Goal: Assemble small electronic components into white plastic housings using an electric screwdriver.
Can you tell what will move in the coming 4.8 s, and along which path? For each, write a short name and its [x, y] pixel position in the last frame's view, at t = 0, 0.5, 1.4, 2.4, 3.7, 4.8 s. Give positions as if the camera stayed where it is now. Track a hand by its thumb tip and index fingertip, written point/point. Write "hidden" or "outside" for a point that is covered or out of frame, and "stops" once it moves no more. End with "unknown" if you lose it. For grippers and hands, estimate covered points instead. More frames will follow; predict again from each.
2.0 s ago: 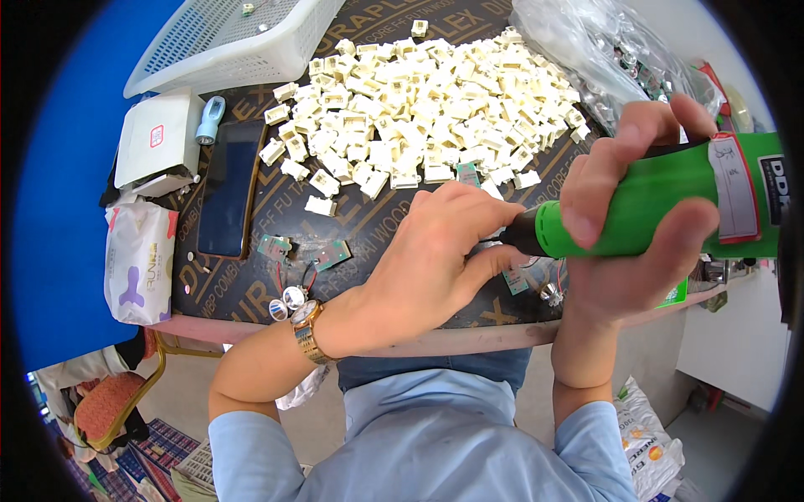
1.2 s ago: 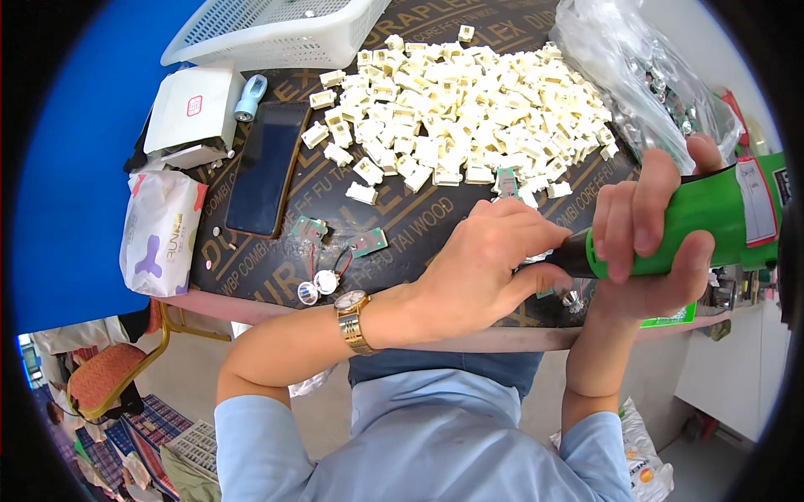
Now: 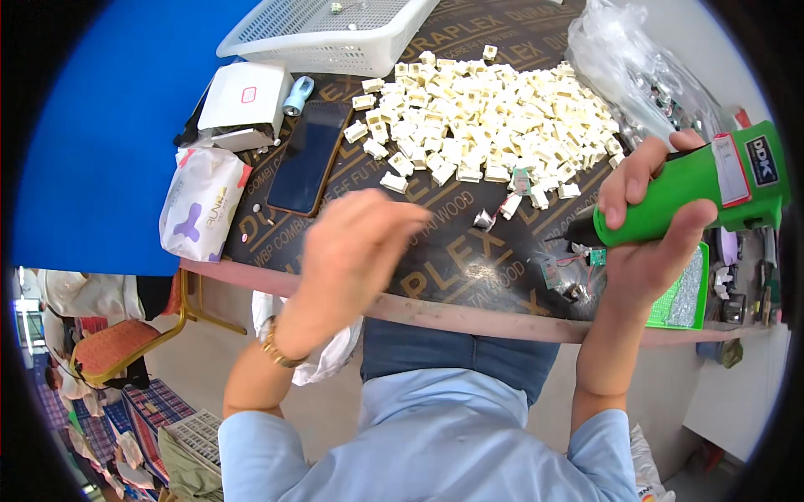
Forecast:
green electric screwdriver: [685, 188] [682, 181] [698, 180] [744, 238] [728, 258] [668, 188]
small green circuit board with wired LED reflector: [400, 223] [402, 222] [425, 231] [500, 262] [506, 262] [510, 245]
left hand: [408, 229]/[417, 216] [387, 243]/[393, 230] [410, 254]/[414, 243] [474, 276]/[483, 270] [482, 283]/[496, 267] [490, 269]/[500, 252]
right hand: [711, 211]/[667, 125] [680, 183]/[659, 124] [722, 216]/[668, 114] [726, 237]/[717, 198] [768, 321]/[737, 192] [677, 274]/[582, 120]

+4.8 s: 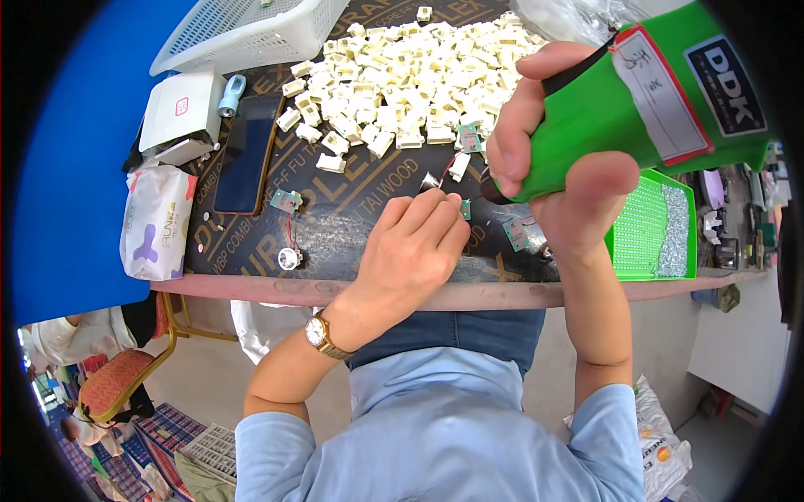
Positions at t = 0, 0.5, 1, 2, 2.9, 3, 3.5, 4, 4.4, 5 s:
green electric screwdriver: [628, 107] [596, 87] [660, 105] [657, 125] [636, 112] [628, 104] [736, 170] [739, 186] [661, 55] outside
small green circuit board with wired LED reflector: [464, 210] [464, 209] [478, 227] [478, 217] [482, 214] [483, 213] [483, 226] [470, 215] [477, 221] [477, 221]
left hand: [447, 239]/[456, 219] [450, 241]/[455, 227] [391, 275]/[403, 247] [453, 250]/[474, 218] [460, 249]/[472, 216] [460, 247]/[470, 215] [459, 248]/[464, 227] [446, 240]/[467, 220] [554, 184]/[548, 158] [499, 159]/[494, 146]
right hand: [658, 221]/[509, 52] [566, 174]/[464, 65] [736, 188]/[559, 37] [703, 217]/[538, 61] [682, 217]/[524, 65] [663, 199]/[518, 64] [773, 235]/[696, 95] [759, 238]/[693, 124] unknown

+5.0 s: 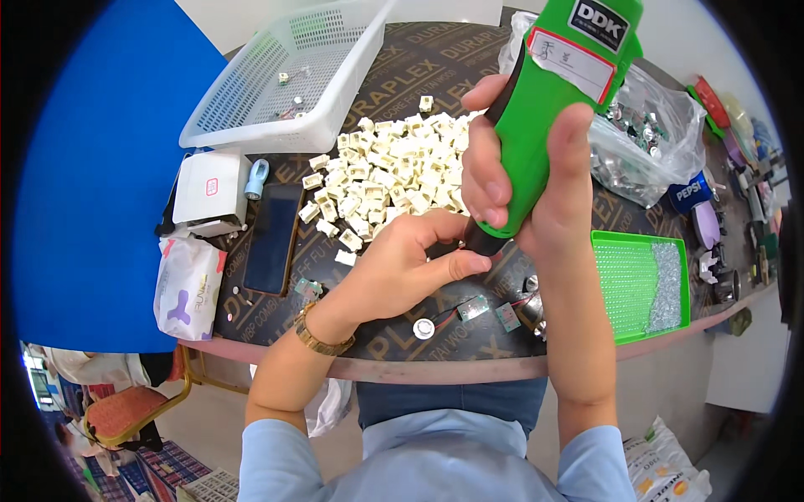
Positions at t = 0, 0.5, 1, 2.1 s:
left hand: [486, 263]/[484, 245] [482, 254]/[476, 232] [482, 248]/[476, 231] [481, 245]/[469, 219]
right hand: [570, 80]/[452, 101] [515, 109]/[445, 106] [471, 124]/[454, 109] [474, 115]/[468, 100]

